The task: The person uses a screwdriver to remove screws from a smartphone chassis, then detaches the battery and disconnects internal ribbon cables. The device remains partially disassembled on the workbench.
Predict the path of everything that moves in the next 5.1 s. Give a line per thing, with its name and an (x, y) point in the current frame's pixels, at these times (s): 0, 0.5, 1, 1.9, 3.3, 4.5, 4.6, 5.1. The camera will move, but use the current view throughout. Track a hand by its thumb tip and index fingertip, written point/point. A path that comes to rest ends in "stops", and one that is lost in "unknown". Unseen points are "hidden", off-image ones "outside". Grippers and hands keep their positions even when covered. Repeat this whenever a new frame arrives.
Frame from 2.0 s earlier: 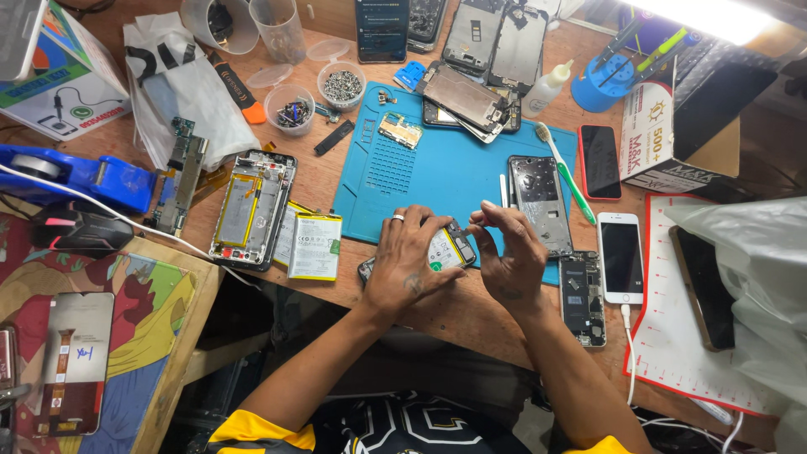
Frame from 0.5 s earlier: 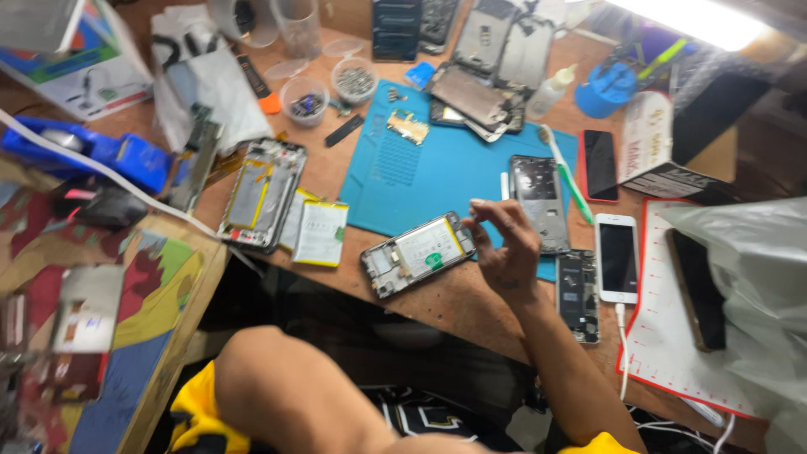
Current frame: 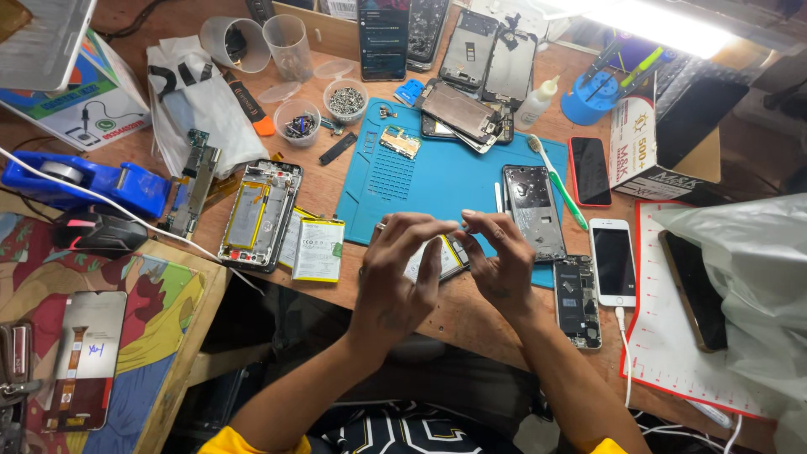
small precision screwdriver with red cap: (469, 227) (466, 228) (465, 226) (465, 226) (462, 230) (470, 221) (470, 222) (483, 217)
left hand: (438, 243)/(448, 222) (455, 268)/(446, 222) (464, 276)/(444, 223) (464, 273)/(444, 227) (462, 274)/(443, 226) (459, 273)/(442, 224) (461, 273)/(442, 225) (454, 259)/(444, 223)
right hand: (457, 235)/(466, 212) (454, 241)/(468, 212) (464, 235)/(468, 206) (461, 234)/(467, 205) (450, 240)/(462, 211) (464, 227)/(473, 194) (464, 228)/(474, 193) (470, 228)/(492, 191)

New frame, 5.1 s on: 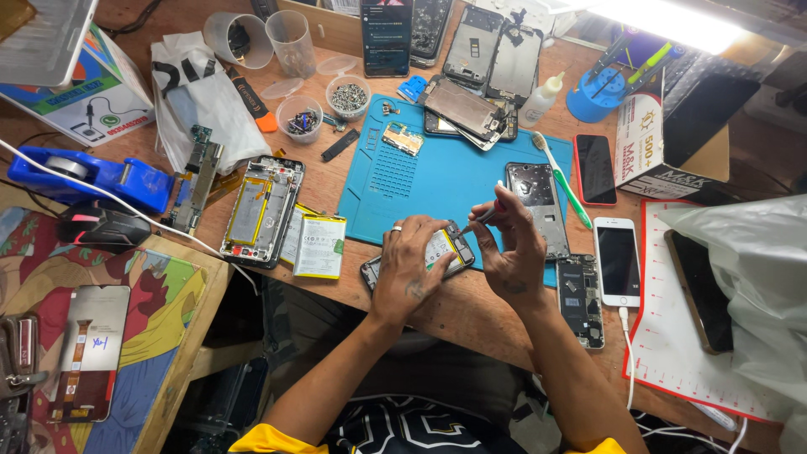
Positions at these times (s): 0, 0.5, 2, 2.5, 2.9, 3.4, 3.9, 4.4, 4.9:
small precision screwdriver with red cap: (485, 217) (478, 219) (463, 229) (483, 223) (502, 218) (507, 215) (493, 219) (486, 226) (477, 226)
left hand: (456, 259)/(446, 223) (453, 258)/(445, 225) (452, 258)/(443, 224) (459, 251)/(449, 227) (423, 189)/(420, 186) (341, 91)/(349, 68) (453, 222)/(455, 201) (447, 234)/(454, 216) (448, 233)/(454, 217)
right hand: (473, 228)/(495, 190) (466, 230)/(480, 196) (454, 243)/(467, 211) (477, 229)/(498, 199) (498, 221)/(525, 193) (500, 220)/(525, 190) (487, 219)/(504, 189) (480, 224)/(493, 197) (465, 233)/(485, 203)

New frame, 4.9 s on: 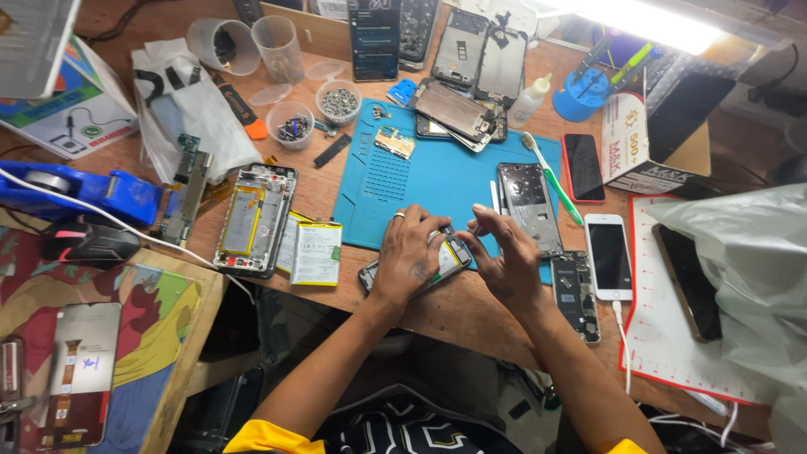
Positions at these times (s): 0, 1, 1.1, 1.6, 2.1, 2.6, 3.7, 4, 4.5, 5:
small precision screwdriver with red cap: (470, 230) (474, 235) (474, 236) (477, 235) (479, 234) (482, 229) (485, 229) (502, 223) (511, 224) (513, 220)
left hand: (442, 237)/(447, 221) (440, 238)/(447, 221) (442, 238)/(447, 222) (443, 238)/(446, 223) (442, 236)/(447, 221) (442, 237)/(447, 222) (444, 236)/(447, 223) (452, 243)/(452, 222) (431, 200)/(430, 198) (341, 94)/(350, 82)
right hand: (459, 237)/(477, 206) (471, 239)/(479, 219) (475, 238)/(480, 215) (476, 236)/(483, 209) (471, 237)/(480, 216) (471, 233)/(484, 205) (474, 233)/(494, 200) (493, 228)/(524, 196) (502, 229)/(538, 199) (504, 228)/(539, 197)

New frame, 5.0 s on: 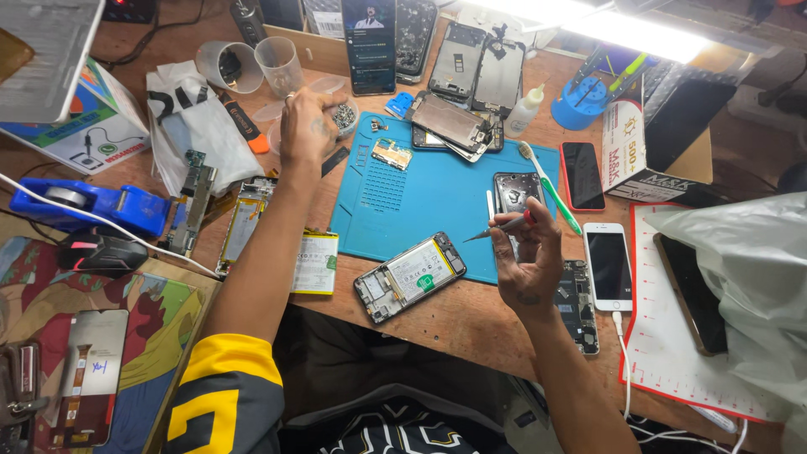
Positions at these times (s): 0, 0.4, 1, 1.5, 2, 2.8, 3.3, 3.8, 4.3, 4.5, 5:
small precision screwdriver with red cap: (503, 227) (488, 232) (482, 237) (478, 238) (469, 247) stops
left hand: (335, 106)/(344, 94) (447, 225)/(448, 196) (456, 276)/(439, 221) stops
right hand: (495, 235)/(528, 204) (482, 236)/(503, 204) (473, 243)/(490, 212) (468, 242)/(481, 213) (467, 251)/(467, 232) (457, 254)/(467, 227) (465, 246)/(469, 225) (468, 243)/(471, 218) (455, 258)/(464, 231) (467, 245)/(470, 223) (466, 247)/(470, 225)

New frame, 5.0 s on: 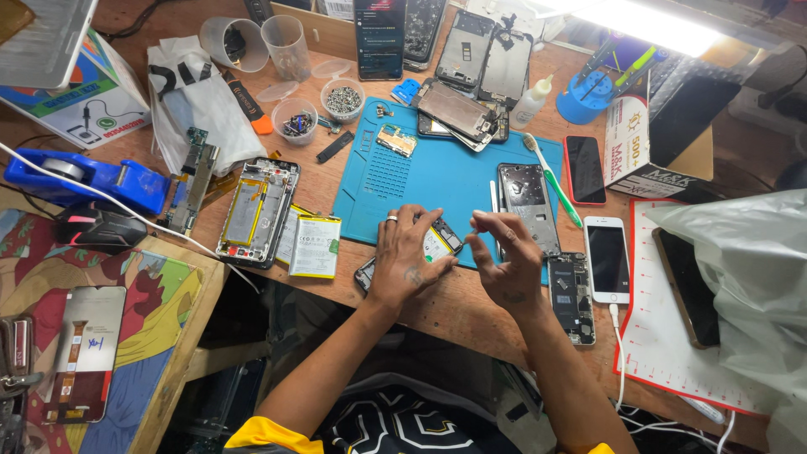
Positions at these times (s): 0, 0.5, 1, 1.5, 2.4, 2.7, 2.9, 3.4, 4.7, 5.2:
small precision screwdriver with red cap: (472, 235) (473, 234) (489, 231) (495, 228) (493, 226) (471, 234) (470, 237) (471, 239) (461, 244) (458, 245)
left hand: (456, 266)/(437, 212) (456, 264)/(439, 212) (463, 258)/(454, 230) (447, 239)/(445, 236) (366, 114)/(368, 98) (451, 267)/(442, 208) (449, 269)/(443, 213) stops
right hand: (469, 237)/(476, 214) (470, 236)/(477, 213) (486, 235)/(505, 210) (491, 234)/(513, 208) (487, 232)/(506, 207) (471, 233)/(482, 209) (469, 235)/(479, 211) (459, 242)/(475, 220) (458, 247)/(461, 226) (457, 248)/(454, 227)

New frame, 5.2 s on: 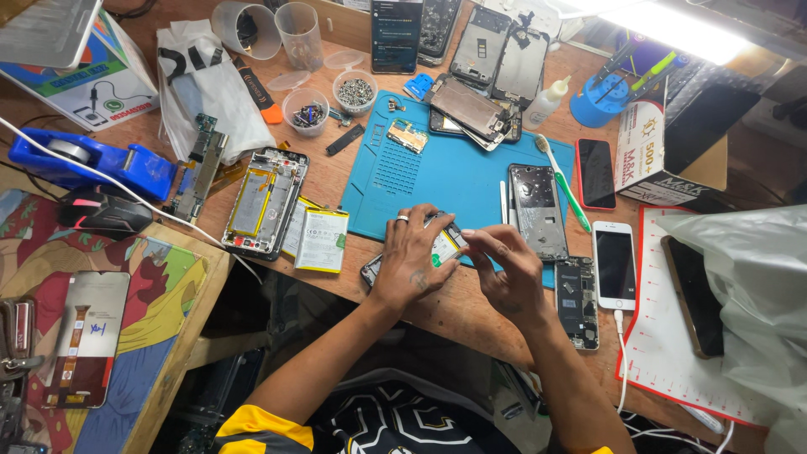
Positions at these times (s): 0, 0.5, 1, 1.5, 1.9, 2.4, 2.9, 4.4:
small precision screwdriver with red cap: (468, 247) (468, 246) (475, 239) (473, 242) (472, 242) (474, 242) (482, 232) (514, 228)
left hand: (457, 266)/(449, 217) (455, 267)/(450, 217) (455, 267)/(450, 217) (455, 266)/(450, 216) (456, 266)/(451, 217) (457, 267)/(450, 217) (456, 267)/(451, 217) (358, 88)/(356, 84)
right hand: (466, 249)/(465, 229) (466, 248)/(463, 226) (473, 240)/(478, 214) (467, 245)/(478, 220) (466, 247)/(477, 223) (468, 243)/(477, 220) (477, 239)/(488, 210) (509, 229)/(537, 204)

